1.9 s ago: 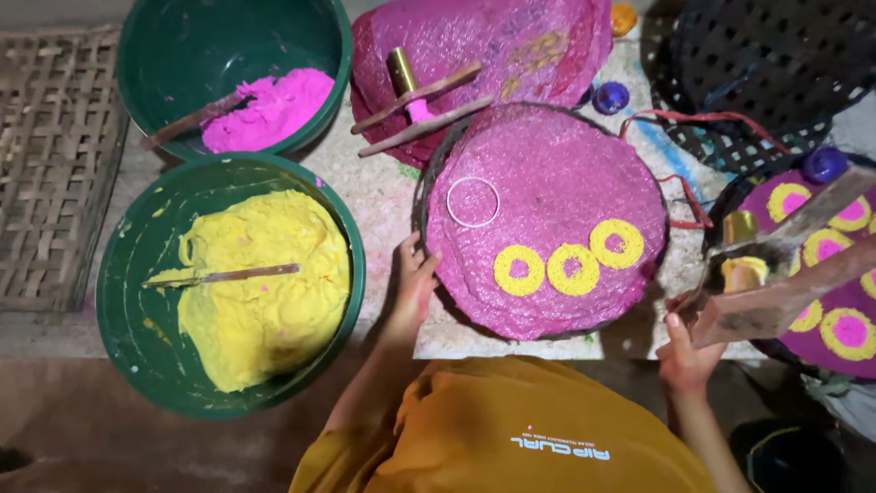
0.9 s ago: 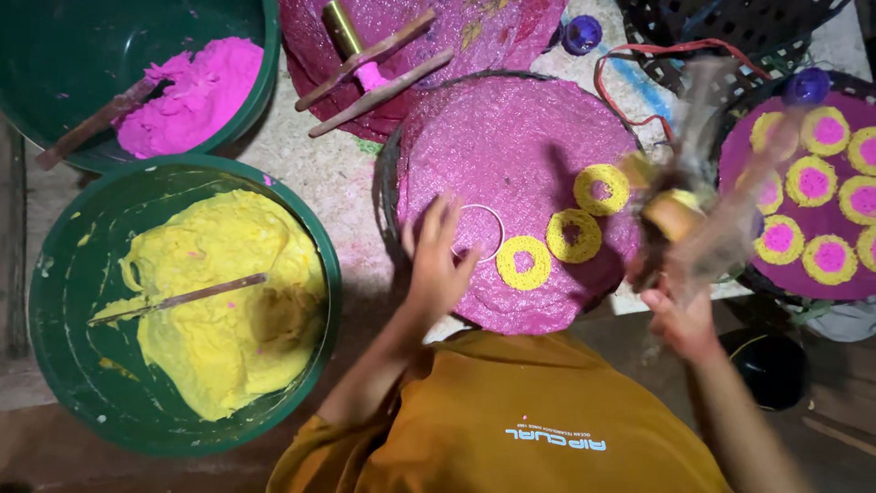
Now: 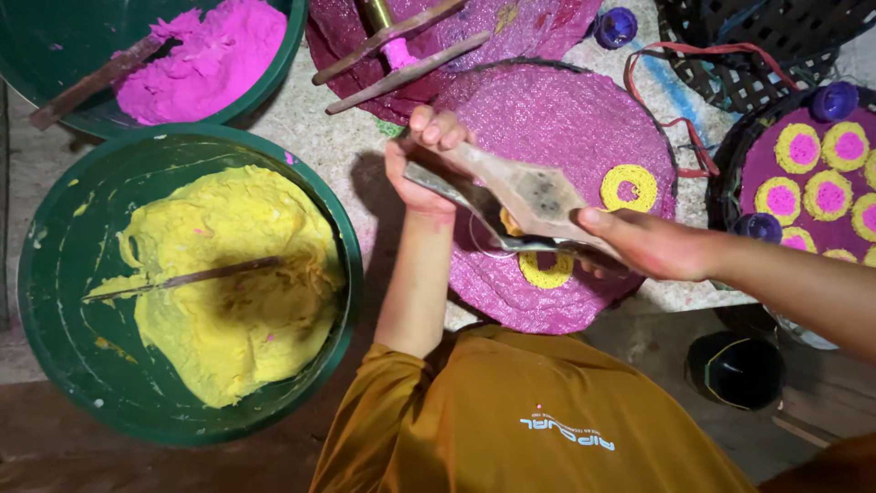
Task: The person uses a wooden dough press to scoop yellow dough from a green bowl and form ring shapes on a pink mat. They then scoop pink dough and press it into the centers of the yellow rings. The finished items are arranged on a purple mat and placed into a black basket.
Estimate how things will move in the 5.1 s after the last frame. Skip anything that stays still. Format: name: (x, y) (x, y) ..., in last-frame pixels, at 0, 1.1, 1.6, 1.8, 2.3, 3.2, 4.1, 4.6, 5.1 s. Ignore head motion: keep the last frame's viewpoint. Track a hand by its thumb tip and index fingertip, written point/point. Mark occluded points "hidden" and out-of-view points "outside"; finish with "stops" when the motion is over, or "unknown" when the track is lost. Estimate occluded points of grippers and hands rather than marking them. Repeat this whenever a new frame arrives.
wooden dough press with brass barrel and yellow dough: (527, 208) (524, 219) (714, 194) (739, 198) (751, 202) (539, 228) (487, 182) (500, 200) (708, 165)
white plastic ring mold: (494, 233) (494, 233) (509, 232) (515, 209) (473, 227) (473, 227) (473, 227) (473, 227) (486, 224)
left hand: (391, 148)/(416, 132) (419, 151)/(442, 143) (515, 266)/(504, 180) (518, 241)/(498, 158) (442, 196)/(439, 156) (401, 171)/(480, 128) (360, 135)/(389, 146) (381, 161)/(414, 161) (496, 252)/(473, 179)
right hand: (584, 212)/(573, 262) (584, 227)/(585, 262) (798, 247)/(711, 239) (821, 254)/(715, 241) (819, 253)/(706, 238) (607, 238)/(587, 278) (531, 194)/(540, 197) (556, 203)/(565, 220) (768, 205)/(684, 220)

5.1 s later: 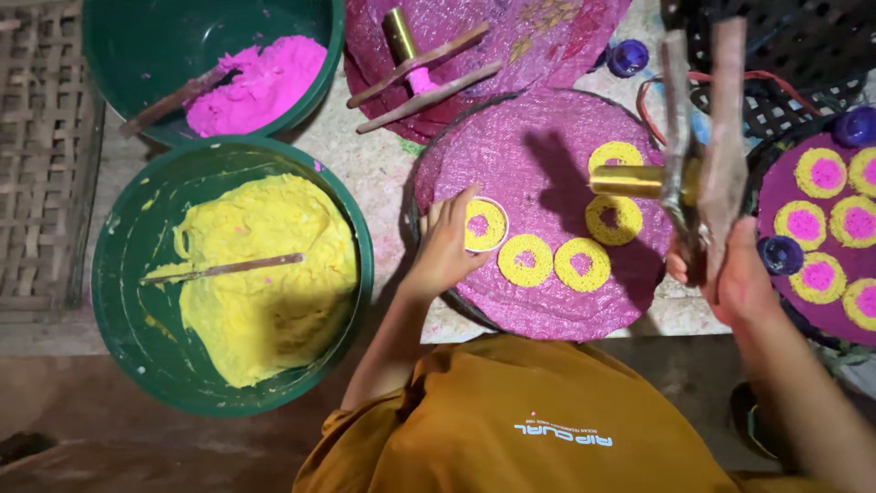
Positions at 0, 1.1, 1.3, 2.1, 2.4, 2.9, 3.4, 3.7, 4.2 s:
wooden dough press with brass barrel and yellow dough: (698, 181) (612, 192) (580, 177) (562, 174) (596, 173) (669, 148) (730, 161) (591, 345) outside
white plastic ring mold: (482, 225) (567, 209) (567, 209) (567, 209) (567, 209) (566, 203) (522, 156) (486, 148) (486, 148)
left hand: (492, 253)/(472, 183) (539, 103)/(561, 110) (496, 103)/(510, 121) (490, 106)/(493, 128) (530, 111)/(530, 132) (572, 234)/(555, 162) (599, 201)/(584, 90) (609, 371)/(630, 296) outside
right hand: (755, 221)/(677, 235) (669, 201)/(666, 255) (627, 185)/(639, 230) (602, 189)/(605, 204) (644, 186)/(655, 205) (720, 192)/(696, 219) (763, 227)/(722, 220) (707, 395)/(722, 313) outside

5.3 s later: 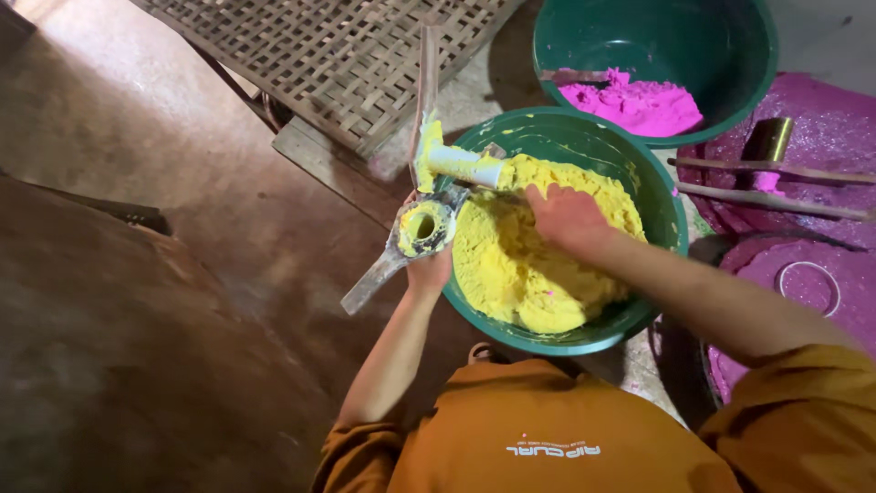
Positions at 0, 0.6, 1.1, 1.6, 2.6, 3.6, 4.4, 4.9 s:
wooden dough press with brass barrel and yellow dough: (427, 205) (428, 218) (478, 233) (508, 248) (488, 175) (495, 190) (452, 177) (498, 246)
wooden spatula with yellow dough: (513, 197) (514, 253) (563, 260) (570, 264) (524, 251) (576, 215) (576, 239) (537, 250)
left hand: (451, 218)/(425, 191) (452, 222)/(429, 194) (495, 244)/(475, 198) (526, 265)/(522, 227) (499, 206)/(488, 162) (511, 256)/(508, 203) (486, 188)/(448, 125) (526, 261)/(532, 219)
right hand: (546, 213)/(541, 200) (527, 263)/(523, 264) (633, 284)/(604, 276) (605, 280)/(592, 263) (573, 283)/(561, 246) (605, 241)/(595, 217) (609, 263)/(593, 236) (581, 282)/(563, 258)

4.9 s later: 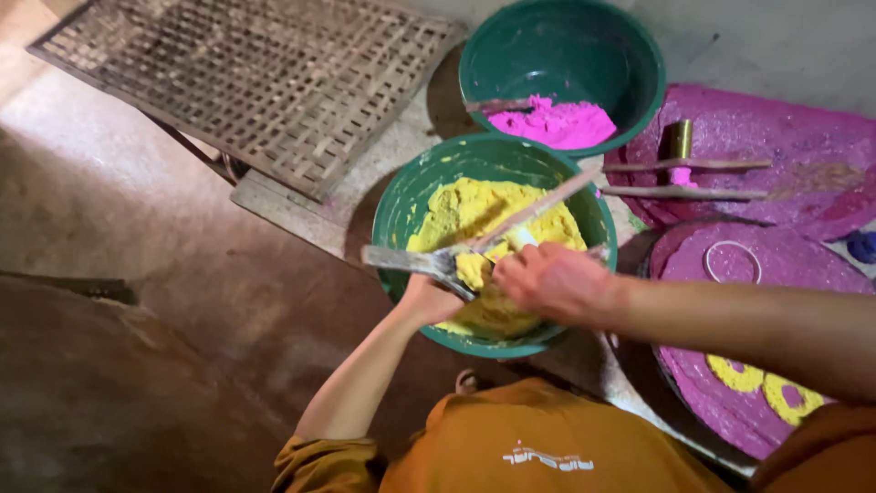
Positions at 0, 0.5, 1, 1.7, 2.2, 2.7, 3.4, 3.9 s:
wooden dough press with brass barrel and yellow dough: (454, 260) (450, 246) (458, 242) (426, 200) (417, 181) (657, 309) outside outside
round tray with pink mat: (766, 336) (766, 336) (766, 336) (766, 336) (766, 336) (766, 336) (766, 336) (747, 358)
wooden spatula with yellow dough: (500, 264) (491, 253) (491, 250) (487, 275) (490, 280) (456, 275) stops
left hand: (482, 271)/(482, 232) (479, 275)/(470, 227) (487, 269)/(480, 218) (447, 224)/(421, 178) (432, 201)/(395, 159) (586, 361)/(618, 324) outside/(865, 437) (695, 265)/(681, 242)
right hand: (526, 280)/(508, 261) (530, 261)/(516, 250) (527, 262)/(513, 244) (516, 287)/(503, 254) (510, 293)/(498, 263) (779, 274)/(754, 185) outside outside

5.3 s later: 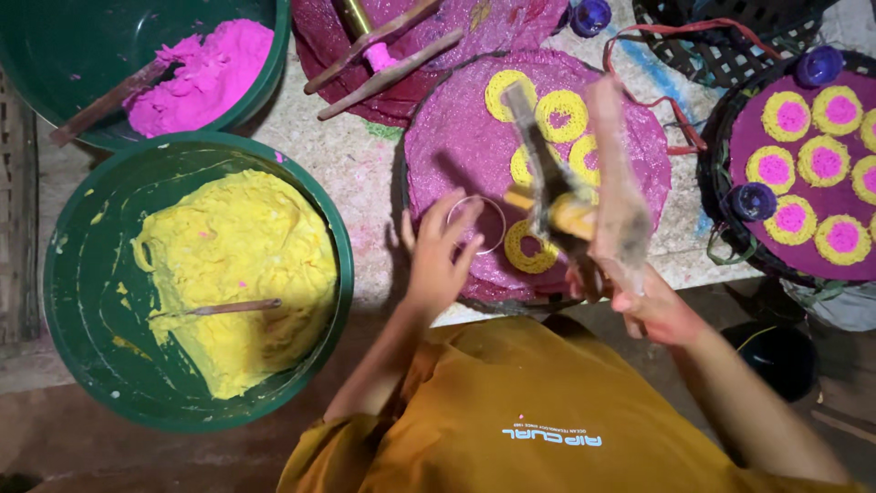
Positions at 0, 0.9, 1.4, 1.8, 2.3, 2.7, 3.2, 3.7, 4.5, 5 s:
wooden dough press with brass barrel and yellow dough: (586, 216) (499, 208) (482, 208) (458, 192) (581, 202) (682, 198) (707, 204) (536, 166) (483, 130) (509, 150)
white plastic ring mold: (476, 225) (459, 234) (459, 234) (459, 234) (459, 234) (482, 229) (487, 170) (477, 173) stops
left hand: (474, 232)/(478, 200) (372, 165)/(384, 141) (372, 162)/(382, 155) (351, 136)/(361, 133) (456, 188)/(464, 145) (486, 261)/(474, 180) (493, 201)/(475, 123) (387, 84)/(447, 66) (377, 81)/(392, 89) (406, 103)/(422, 99)
right hand: (617, 297)/(572, 261) (557, 201)/(554, 251) (529, 204)/(551, 264) (508, 206)/(517, 234) (648, 209)/(627, 251) (765, 237)/(645, 238) (780, 255)/(657, 240) (593, 169)/(573, 215) (526, 138)/(543, 160) (562, 148)/(578, 178)

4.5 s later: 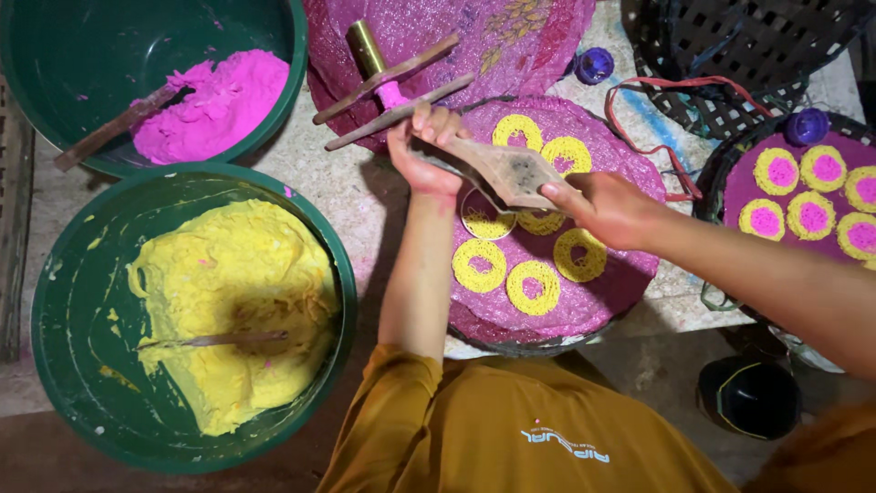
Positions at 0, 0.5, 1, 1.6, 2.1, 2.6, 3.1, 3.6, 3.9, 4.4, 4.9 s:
wooden dough press with brass barrel and yellow dough: (504, 175) (526, 194) (670, 190) (738, 215) (670, 199) (500, 223) (474, 224) (456, 209) (485, 214) (647, 199) (677, 168)
white plastic ring mold: (489, 212) (489, 212) (499, 215) (463, 239) (463, 239) (463, 239) (463, 239) (463, 239) (463, 239) (463, 235) (447, 241)
round tray with pink mat: (542, 222) (542, 222) (542, 222) (544, 219) (543, 223) (552, 243) stops
left hand: (403, 121)/(417, 130) (428, 143)/(444, 140) (510, 242)/(480, 170) (444, 158)/(412, 128) (440, 273)/(412, 244) (386, 150)/(407, 150) (372, 173)/(384, 190) (351, 153)/(365, 171) (391, 160)/(400, 174) (472, 259)/(448, 193) (461, 276)/(411, 206)
right hand: (546, 188)/(558, 206) (579, 197)/(591, 224) (740, 230)/(663, 236) (793, 275)/(695, 262) (728, 250)/(651, 248) (552, 217)/(562, 263) (517, 223)/(538, 248) (497, 218)/(501, 209) (535, 214)/(553, 235) (695, 242)/(637, 257) (697, 220)/(655, 228)

